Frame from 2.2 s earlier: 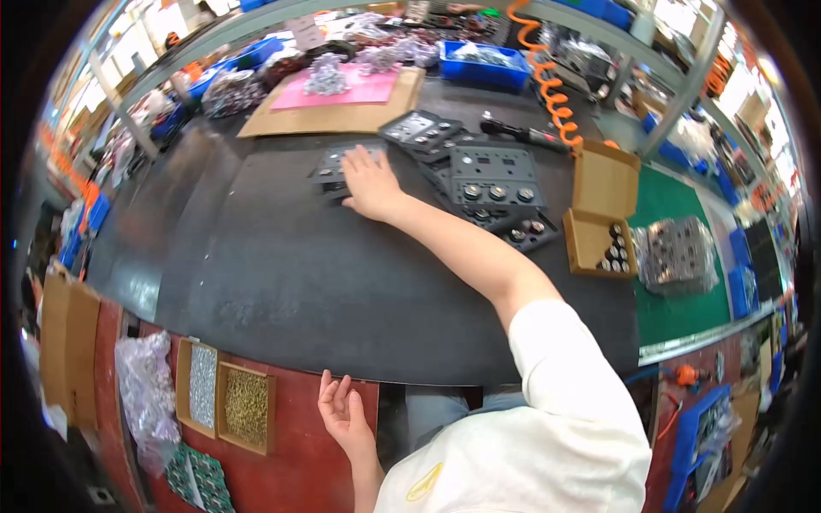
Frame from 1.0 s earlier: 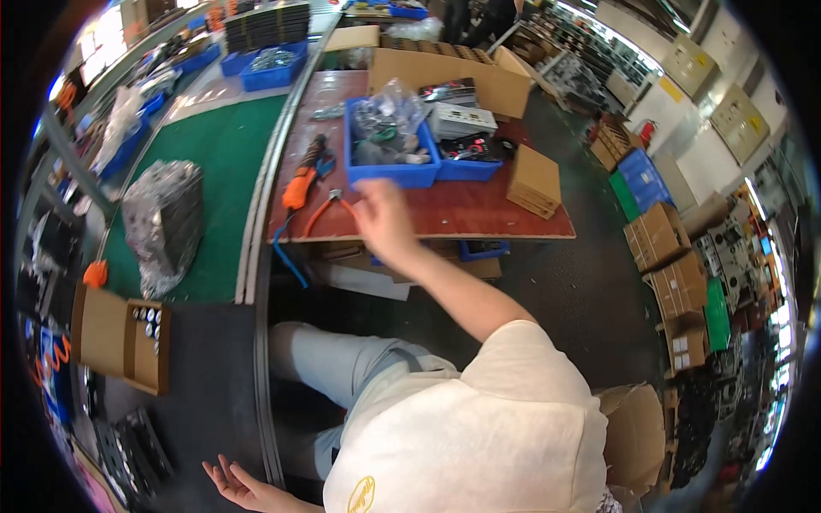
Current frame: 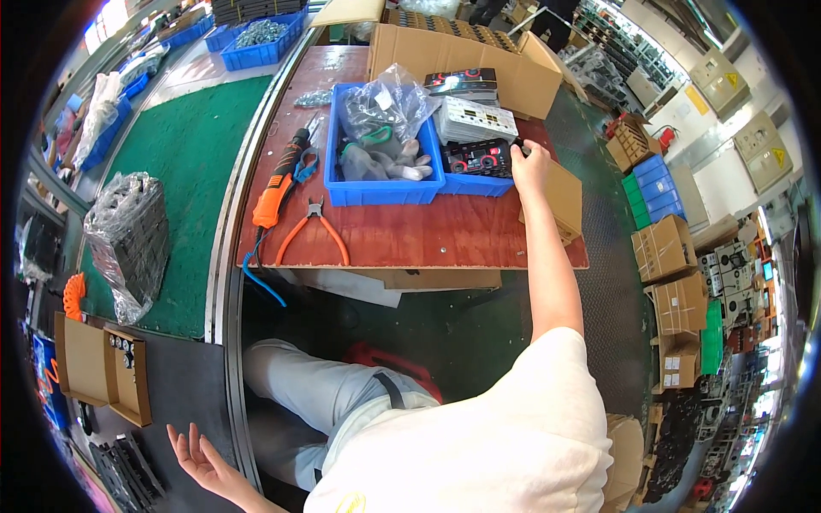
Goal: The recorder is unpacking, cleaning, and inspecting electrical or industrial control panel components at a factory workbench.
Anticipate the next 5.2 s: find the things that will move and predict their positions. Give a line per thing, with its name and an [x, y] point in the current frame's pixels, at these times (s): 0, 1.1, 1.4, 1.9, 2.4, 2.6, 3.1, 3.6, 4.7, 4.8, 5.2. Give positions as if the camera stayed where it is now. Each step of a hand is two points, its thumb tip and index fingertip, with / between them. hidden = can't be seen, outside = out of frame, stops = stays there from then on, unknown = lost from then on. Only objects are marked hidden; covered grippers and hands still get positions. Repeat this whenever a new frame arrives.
stack of gray metal panels: [128, 241] [128, 241] [128, 241] [128, 241] [139, 234] [155, 214] [164, 235] [169, 241] [160, 213] [144, 200] [155, 221]
clear plastic wrap: [128, 246] [128, 246] [128, 246] [128, 246] [134, 245] [150, 220] [161, 228] [164, 235] [158, 221] [142, 208] [159, 227]
black and red faceplate sticker: [478, 158] [473, 153] [497, 157] [478, 159] stops
right hand: [512, 146]/[523, 143] [490, 141]/[492, 149] [511, 146]/[513, 155] [178, 215]/[175, 175] [158, 195]/[160, 190] [197, 185]/[193, 184] [207, 224]/[208, 212] [202, 259]/[204, 223] [190, 184]/[191, 185] [177, 169]/[176, 169] [182, 170]/[176, 172]

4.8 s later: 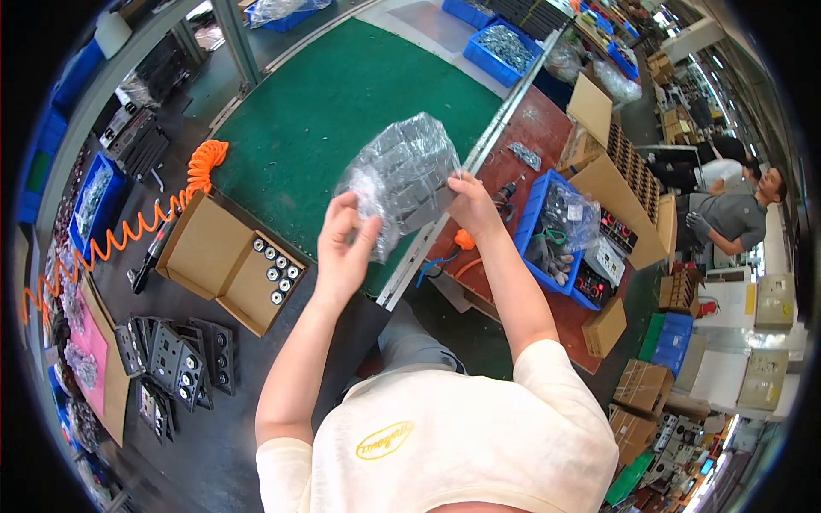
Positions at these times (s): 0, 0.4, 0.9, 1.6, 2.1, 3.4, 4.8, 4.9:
stack of gray metal panels: [404, 174] [378, 177] [387, 178] [384, 185] [378, 186] [366, 198] [365, 192] [370, 197]
clear plastic wrap: [398, 180] [381, 185] [394, 189] [388, 195] [378, 196] [362, 209] [388, 205] [392, 210]
left hand: [376, 221]/[364, 233] [397, 256]/[389, 253] [416, 252]/[416, 242] [360, 198]/[360, 207] [370, 184]/[372, 182] [353, 180]/[349, 161] [400, 222]/[404, 176] [402, 223]/[412, 180]
right hand: [452, 180]/[449, 177] [430, 157]/[420, 150] [441, 178]/[443, 169] [424, 186]/[435, 168] [403, 188]/[425, 167] [348, 146]/[346, 142] [429, 202]/[430, 205] [431, 202]/[430, 207]

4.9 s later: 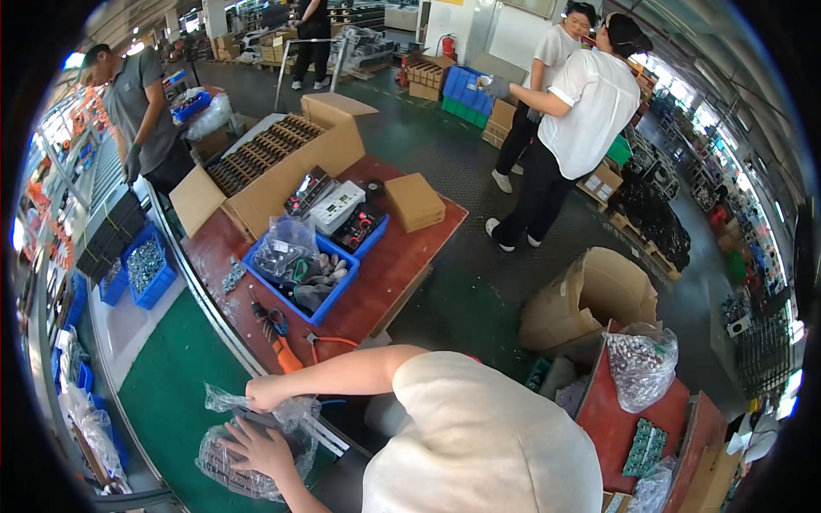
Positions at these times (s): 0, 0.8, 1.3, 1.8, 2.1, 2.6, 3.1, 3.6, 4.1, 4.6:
stack of gray metal panels: [250, 455] [252, 467] [244, 490] [245, 502] [242, 501] [259, 497] [242, 470] stops
clear plastic wrap: [267, 430] [264, 433] [265, 448] [314, 449] [277, 405] [219, 434] stops
gray metal panel with cutouts: hidden [252, 457] [239, 489] [238, 502] [234, 502] [244, 494] [229, 459] [231, 443] [233, 449] [230, 465]
left hand: [270, 437]/[234, 425] [251, 469]/[238, 465] [268, 497]/[234, 502] [279, 492]/[235, 493] [268, 491]/[228, 500] outside [269, 477]/[256, 489] [353, 510]/outside [284, 512]/outside [258, 488]/[252, 494]
right hand: [254, 408]/[260, 407] [247, 401]/[261, 409] [269, 427]/[275, 431] [331, 412]/[338, 403] [281, 355]/[293, 354] [271, 484]/[245, 459] [230, 435]/[210, 430] [232, 422]/[212, 414] [230, 426]/[212, 416] [233, 440]/[211, 428]

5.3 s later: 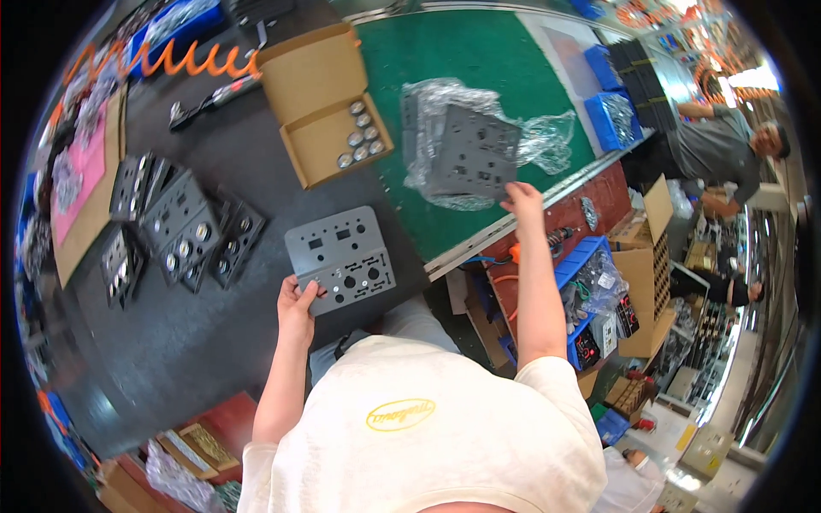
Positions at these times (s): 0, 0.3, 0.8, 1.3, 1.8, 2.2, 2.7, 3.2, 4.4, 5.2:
gray metal panel with cutouts: [339, 259] [330, 275] [315, 303] [310, 292] [298, 292] [295, 295] [311, 307] hidden [326, 331] [326, 331]
gray metal panel with cutouts: [476, 153] [473, 165] [399, 238] [406, 230] [384, 227] [369, 246] stops
black and red faceplate sticker: hidden hidden hidden hidden hidden [588, 352] [588, 352] [589, 350] [431, 298] [436, 205]
black and red faceplate sticker: hidden hidden hidden hidden hidden hidden hidden hidden [429, 297] [435, 208]
left hand: [315, 280]/[307, 274] [310, 293]/[304, 284] [291, 315]/[276, 296] [279, 307]/[259, 299] [268, 319]/[252, 316] [292, 308]/[270, 292] [292, 321]/[267, 307] [356, 297]/[340, 283] [340, 344]/[332, 336] [348, 259]/[342, 231]
right hand: [510, 184]/[510, 182] [510, 197]/[509, 187] [455, 224]/[439, 219] [456, 226]/[442, 215] [431, 203]/[427, 185] [555, 303]/[559, 298] [617, 345]/[619, 349] [585, 353]/[586, 359] [464, 274]/[458, 270] [466, 197]/[467, 195]

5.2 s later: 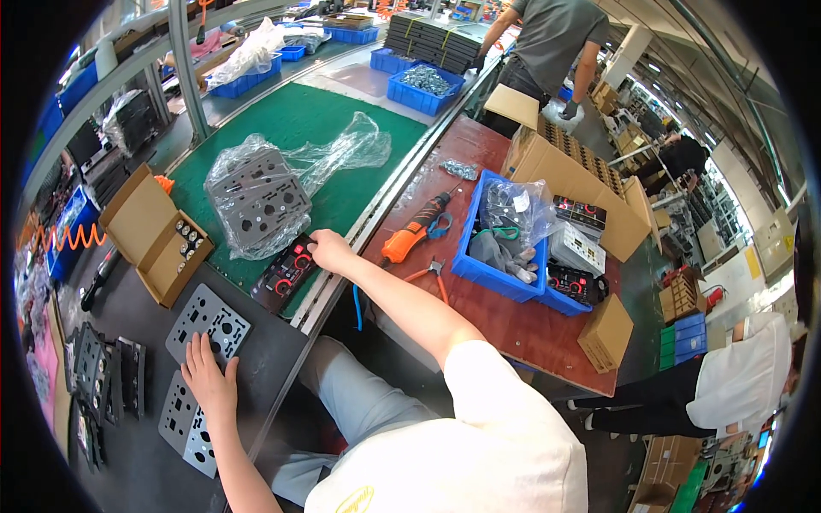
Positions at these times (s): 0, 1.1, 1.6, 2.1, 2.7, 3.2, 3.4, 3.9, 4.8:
black and red faceplate sticker: [285, 272] [284, 266] [271, 295] [229, 342] [220, 410] [215, 426] [218, 426] [224, 400] [234, 385]
white sticker backing paper: hidden hidden hidden hidden hidden hidden hidden [234, 407] [197, 463]
left hand: [230, 365]/[203, 337] [229, 377]/[196, 353] [230, 376]/[228, 357] [218, 389]/[227, 393] [217, 413]/[225, 408] [228, 431]/[231, 431] [233, 433]/[236, 434] [214, 420]/[204, 394] [162, 484]/[158, 471]
right hand: [308, 246]/[313, 246] [311, 241]/[311, 238] [297, 258]/[305, 261] [259, 341]/[255, 325] [253, 427]/[237, 418] [261, 443]/[239, 433] [260, 444]/[244, 433] [257, 399]/[255, 402] [292, 342]/[286, 349]

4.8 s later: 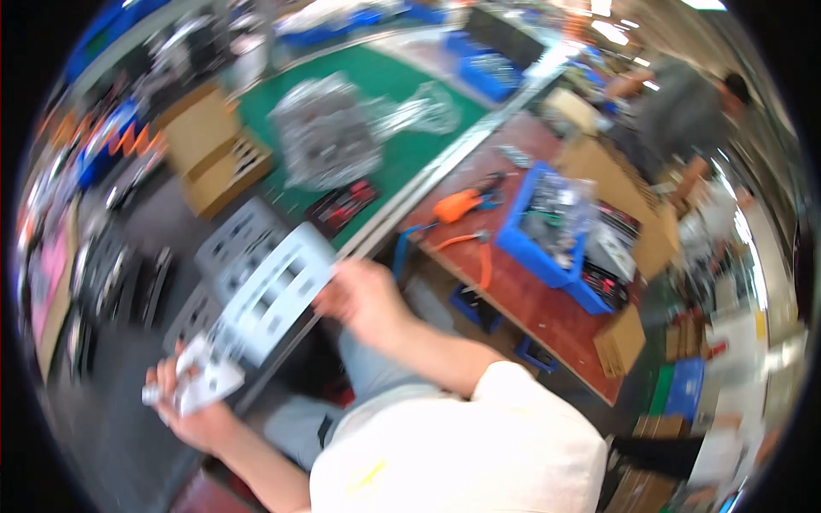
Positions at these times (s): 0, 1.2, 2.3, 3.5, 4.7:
gray metal panel with cutouts: [192, 321] [205, 345] [233, 363] stops
black and red faceplate sticker: [272, 295] [157, 409] [207, 340] [215, 339] [216, 341]
white sticker backing paper: [201, 376] [193, 473] [174, 394] [180, 378] [179, 380]
left hand: [153, 392]/[153, 376] [164, 470]/[166, 463] [183, 377]/[177, 373] [193, 371]/[184, 368] [194, 371]/[184, 369]
right hand: [345, 263]/[337, 269] [256, 359]/[241, 346] [239, 304]/[241, 288] [246, 307]/[247, 292] [245, 309]/[248, 296]

